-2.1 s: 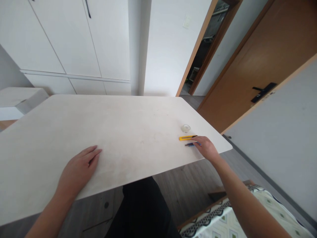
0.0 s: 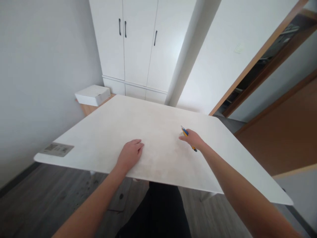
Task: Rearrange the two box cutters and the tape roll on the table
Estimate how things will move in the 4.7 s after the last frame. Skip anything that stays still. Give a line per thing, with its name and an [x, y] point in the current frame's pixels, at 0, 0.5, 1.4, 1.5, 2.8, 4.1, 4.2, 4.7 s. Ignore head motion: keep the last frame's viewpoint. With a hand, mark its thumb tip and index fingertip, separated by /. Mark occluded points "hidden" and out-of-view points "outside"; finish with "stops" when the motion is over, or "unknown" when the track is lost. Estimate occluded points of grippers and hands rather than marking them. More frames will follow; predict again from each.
yellow box cutter: [190, 142] [135, 135] [108, 135] [109, 131] stops
blue box cutter: [186, 132] [126, 124] [110, 120] [112, 119] [118, 127] stops
stack of clear tape rolls: [182, 136] [123, 133] [130, 130] stops
left hand: [142, 147]/[144, 145] [141, 147]/[144, 146] [140, 147]/[143, 142] [141, 146]/[142, 142] [144, 148]/[144, 143] [147, 150]/[149, 144] [148, 150]/[149, 144] [150, 149]/[152, 144]
right hand: [180, 137]/[184, 136] [121, 132]/[128, 130] [113, 125]/[116, 122] [109, 122]/[117, 120] [191, 158]/[192, 149] stops

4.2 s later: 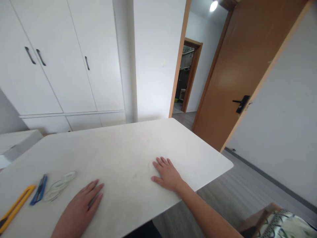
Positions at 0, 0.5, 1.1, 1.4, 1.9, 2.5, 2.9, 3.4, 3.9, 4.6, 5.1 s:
stack of clear tape rolls: [60, 186] [60, 186] [60, 186] [60, 186] [60, 186] [60, 186] [60, 186] [60, 186] [57, 186] [50, 190] [46, 195]
left hand: [100, 196]/[103, 185] [100, 194]/[104, 184] [101, 193]/[104, 184] [101, 194]/[104, 184] [100, 194]/[104, 184] [100, 193]/[104, 184] [100, 193]/[104, 184] [100, 193]/[104, 184] [98, 194]/[103, 185] [99, 193]/[103, 186] [98, 193]/[101, 191]

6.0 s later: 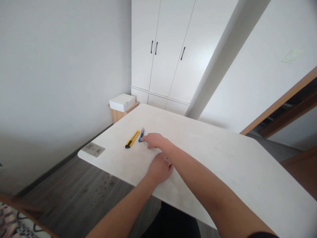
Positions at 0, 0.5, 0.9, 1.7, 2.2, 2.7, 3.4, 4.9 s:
stack of clear tape rolls: [146, 143] [146, 144] [191, 148] [195, 159] [199, 160] stops
right hand: [148, 148]/[143, 142] [147, 148]/[143, 143] [192, 153]/[188, 147] [199, 167]/[193, 158] [217, 180]/[215, 168] [221, 176]/[217, 169] [187, 143]/[187, 146] [210, 162]/[204, 146]

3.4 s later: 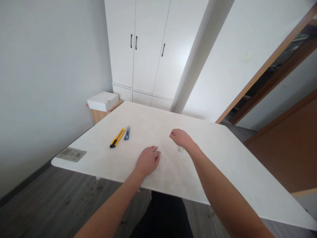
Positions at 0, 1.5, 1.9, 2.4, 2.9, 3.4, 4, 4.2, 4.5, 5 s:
yellow box cutter: [118, 138] [118, 138] [118, 138] [118, 138] [118, 138] [118, 138] [118, 138] [118, 138] [112, 134] [196, 152]
stack of clear tape rolls: [181, 149] [181, 149] [182, 147] [204, 150] [222, 154] [213, 152] [216, 152] stops
right hand: [171, 135]/[171, 137] [191, 149]/[186, 136] [188, 153]/[182, 141] [206, 155]/[201, 148] [223, 159]/[219, 154] [214, 157]/[210, 150] [144, 135]/[145, 137] [114, 138]/[117, 138] [115, 138]/[116, 135] [202, 155]/[197, 152]

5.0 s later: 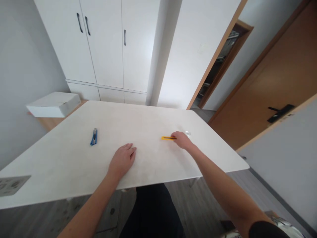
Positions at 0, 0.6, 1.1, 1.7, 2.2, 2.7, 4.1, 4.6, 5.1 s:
yellow box cutter: [170, 138] [188, 143] [191, 144] stops
blue box cutter: [94, 137] [94, 137] [94, 137] [128, 132] [198, 150] stops
right hand: [175, 140]/[171, 138] [194, 146]/[188, 141] [109, 137]/[112, 139] [133, 135]/[132, 134] [201, 152]/[197, 150] [174, 149]/[172, 146] [157, 152]/[157, 144] stops

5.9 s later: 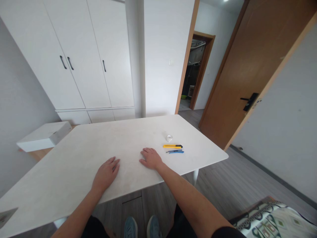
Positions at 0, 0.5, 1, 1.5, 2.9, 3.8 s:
yellow box cutter: [173, 147] [173, 147] [173, 147] [173, 147] [181, 144] [118, 146]
blue box cutter: [175, 151] [175, 151] [175, 151] [175, 151] [181, 140] [112, 140]
stack of clear tape rolls: [169, 138] [169, 138] [169, 138] [169, 138] [169, 138] [112, 147]
right hand: [140, 161]/[141, 154] [140, 161]/[141, 154] [140, 161]/[140, 154] [170, 148]/[168, 150] [176, 142]/[177, 143] [110, 150]/[115, 144]

